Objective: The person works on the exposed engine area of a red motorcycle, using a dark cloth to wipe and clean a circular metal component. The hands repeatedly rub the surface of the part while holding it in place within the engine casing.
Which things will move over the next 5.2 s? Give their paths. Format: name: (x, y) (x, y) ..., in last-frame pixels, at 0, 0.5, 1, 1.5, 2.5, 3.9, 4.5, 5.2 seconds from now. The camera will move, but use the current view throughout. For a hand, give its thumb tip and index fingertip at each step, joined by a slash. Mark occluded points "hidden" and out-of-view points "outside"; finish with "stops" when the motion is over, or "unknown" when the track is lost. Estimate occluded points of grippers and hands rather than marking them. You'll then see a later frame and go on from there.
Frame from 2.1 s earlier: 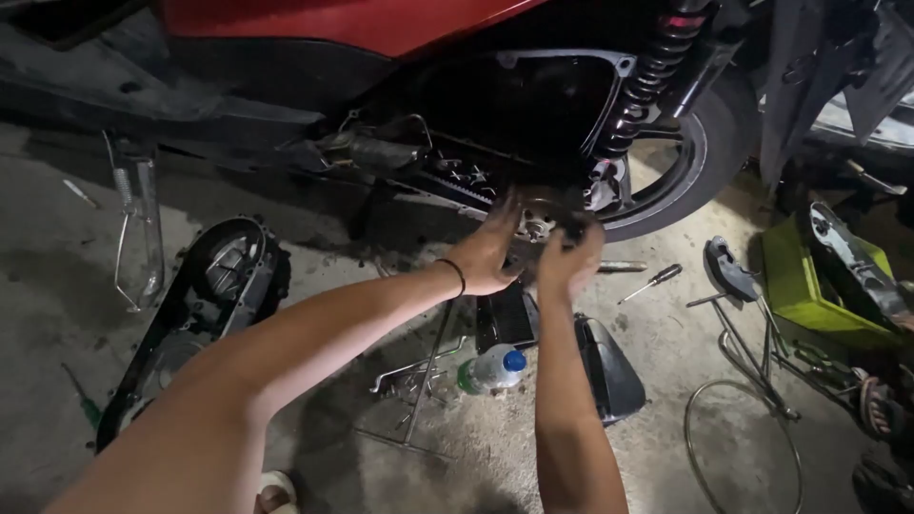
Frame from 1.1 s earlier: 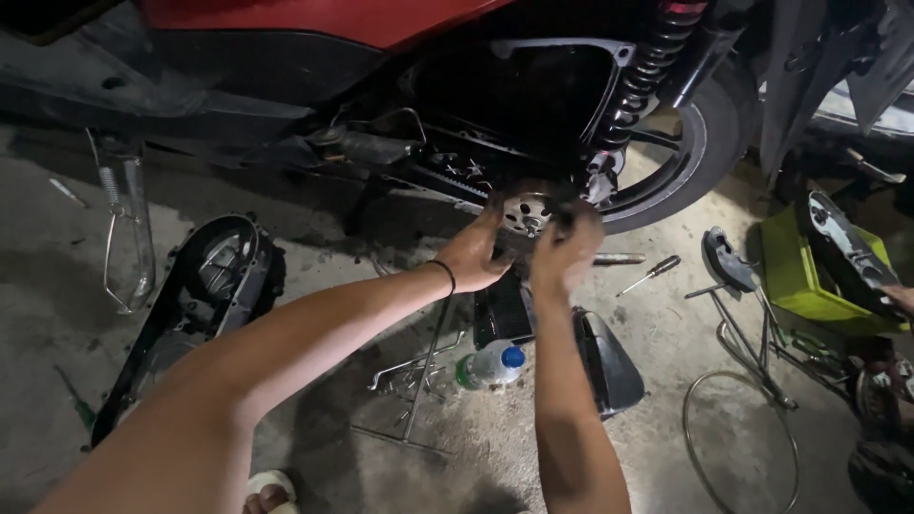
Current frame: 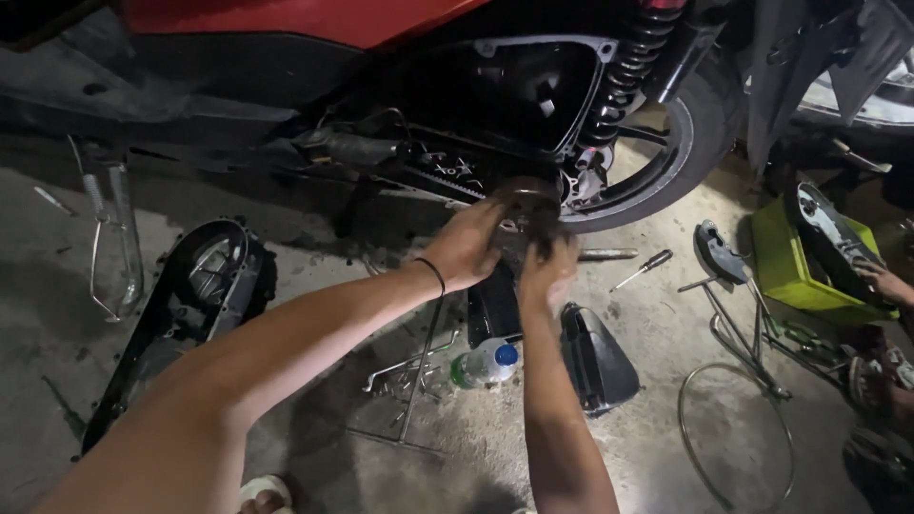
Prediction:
dark cloth: (531, 226) (549, 227) (581, 253) (537, 236) (479, 208) (486, 219) (519, 231) (495, 247)
left hand: (504, 246)/(514, 203) (500, 250)/(510, 206) (497, 255)/(504, 205) (499, 251)/(507, 206) (471, 207)/(469, 202) (459, 194)/(458, 193) (465, 202)/(458, 212) (479, 224)/(478, 225)
right hand: (533, 238)/(553, 234) (549, 221)/(558, 208) (574, 242)/(605, 245) (544, 234)/(560, 223) (482, 254)/(477, 229) (499, 237)/(506, 219) (536, 240)/(552, 227) (499, 265)/(511, 254)

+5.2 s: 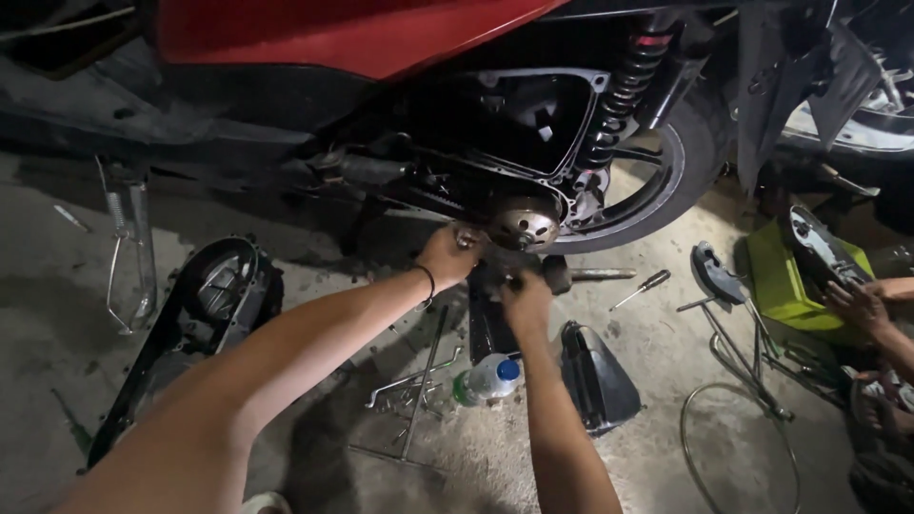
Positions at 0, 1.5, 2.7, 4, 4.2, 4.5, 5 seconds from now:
dark cloth: (498, 266) (500, 248) (499, 254) (489, 247) (500, 264) (525, 256) (488, 235)
left hand: (483, 243)/(482, 244) (486, 233)/(484, 233) (493, 251)/(485, 244) (471, 232)/(475, 242) (471, 239)/(472, 247) (485, 230)/(481, 236) (476, 215)/(482, 236)
right hand: (502, 283)/(514, 272) (502, 261)/(498, 256) (502, 256)/(503, 264) (498, 274)/(510, 263) (523, 265)/(536, 266) (557, 245)/(566, 236) (485, 255)/(498, 234)

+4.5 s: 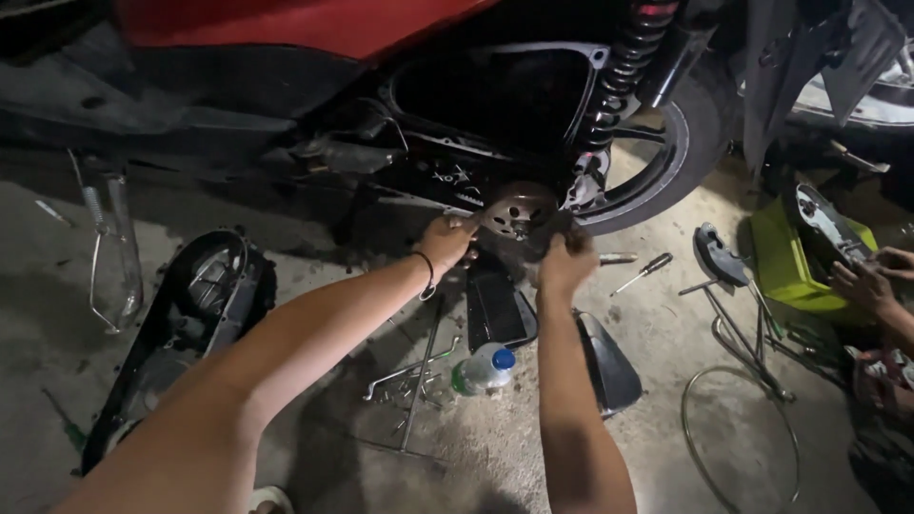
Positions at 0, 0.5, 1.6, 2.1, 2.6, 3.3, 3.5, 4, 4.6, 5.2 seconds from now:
dark cloth: (523, 246) (484, 225) (512, 212) (525, 245) (483, 212) (529, 222) (495, 208) (504, 243) (535, 233) (489, 213)
left hand: (480, 220)/(477, 226) (471, 204)/(477, 225) (453, 195)/(465, 207) (456, 206)/(463, 218) (451, 203)/(466, 214) (449, 202)/(462, 218) (448, 200)/(461, 219) (453, 203)/(464, 215) (452, 203)/(463, 224) (471, 207)/(472, 221)
right hand: (555, 233)/(565, 224) (481, 245)/(494, 223) (533, 216)/(542, 197) (550, 246)/(579, 235) (489, 220)/(490, 213) (537, 226)/(573, 215) (501, 223)/(511, 213) (524, 266)/(533, 257) (545, 241)/(565, 233) (501, 222)/(496, 219)

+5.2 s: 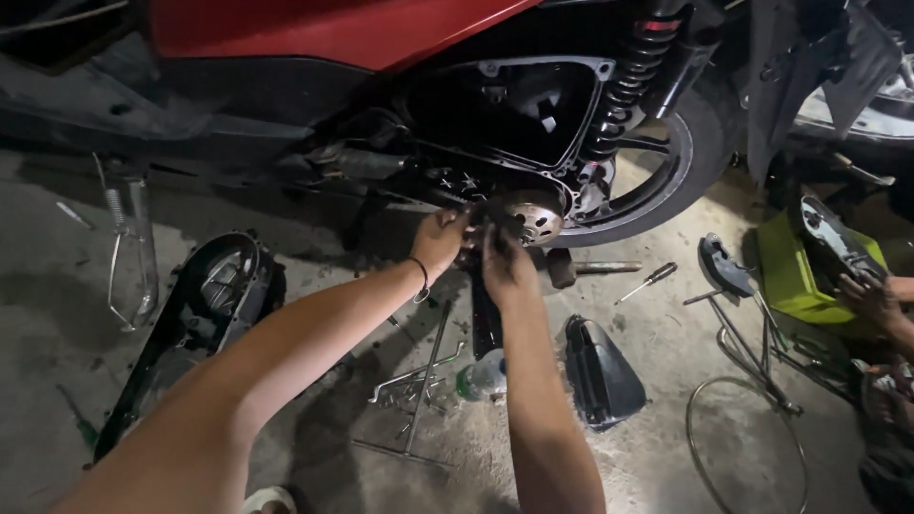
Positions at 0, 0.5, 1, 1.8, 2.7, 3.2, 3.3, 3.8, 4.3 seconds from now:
dark cloth: (493, 220) (502, 212) (532, 196) (519, 270) (547, 204) (548, 199) (536, 198) (517, 265) (535, 267)
left hand: (476, 214)/(476, 227) (515, 217)/(499, 206) (528, 206)/(535, 202) (515, 254)/(505, 252) (549, 215)/(553, 190) (521, 211)/(526, 201) (507, 212)/(511, 205) (507, 255)/(493, 246) (496, 247)/(483, 237)
right hand: (505, 229)/(499, 226) (504, 258)/(507, 248) (587, 255)/(582, 249) (522, 268)/(522, 254) (550, 223)/(555, 205) (588, 206)/(581, 192) (586, 204)/(581, 191) (531, 271)/(529, 276) (576, 236)/(574, 235)

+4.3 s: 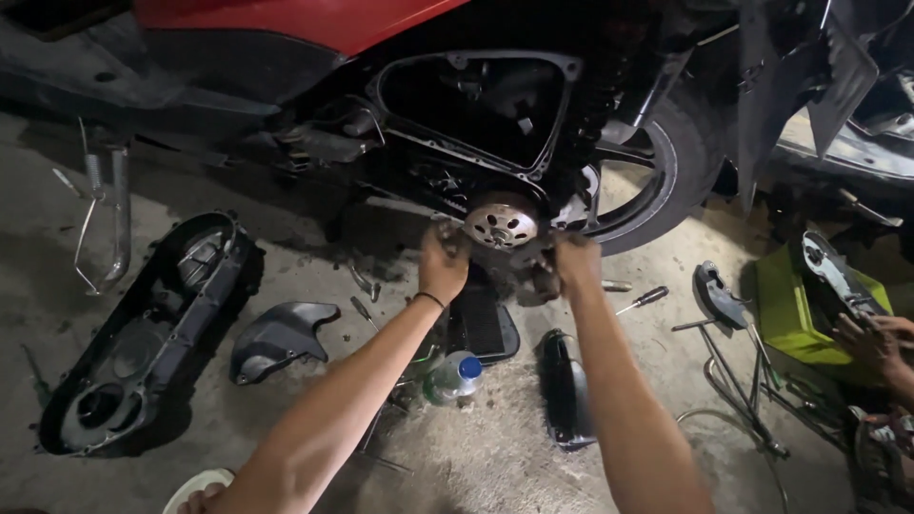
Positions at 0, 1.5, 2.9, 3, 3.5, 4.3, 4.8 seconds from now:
dark cloth: (506, 267) (515, 208) (529, 217) (535, 226) (496, 206) (508, 200) (530, 245)
left hand: (467, 243)/(456, 232) (517, 227)/(513, 217) (490, 244)/(487, 210) (492, 245)/(491, 212) (486, 245)/(480, 215) (497, 239)/(488, 198) (499, 252)/(495, 205)
right hand: (549, 238)/(550, 238) (519, 230)/(521, 208) (533, 241)/(542, 223) (536, 250)/(551, 231) (504, 234)/(507, 213) (518, 226)/(526, 203) (544, 247)/(552, 238)

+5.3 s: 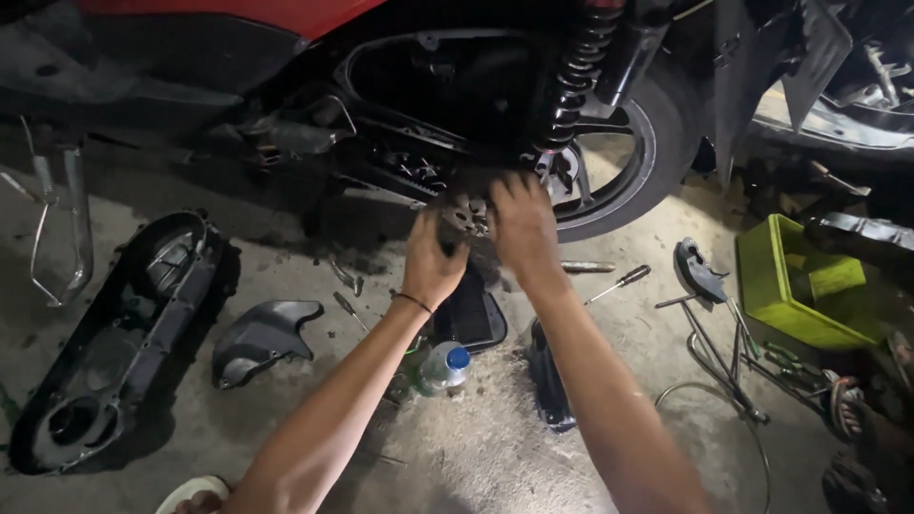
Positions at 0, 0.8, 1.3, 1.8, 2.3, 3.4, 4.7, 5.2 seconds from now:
dark cloth: (480, 186) (481, 187) (514, 208) (467, 193) (514, 253) (481, 197) (500, 197) (525, 190)
round metal clutch bell: (471, 211) (470, 210) (481, 208) (478, 208) (487, 211) (481, 211) (489, 211) (504, 210)
left hand: (464, 242)/(450, 205) (470, 237)/(453, 202) (485, 232)/(467, 183) (473, 237)/(457, 200) (479, 236)/(458, 194) (467, 220)/(455, 218) (478, 188)/(447, 173) (503, 207)/(507, 193)
right hand: (490, 213)/(494, 185) (491, 211)/(494, 181) (516, 232)/(532, 207) (472, 224)/(462, 200) (532, 234)/(541, 216) (497, 222)/(498, 199) (509, 233)/(513, 206) (542, 229)/(553, 209)

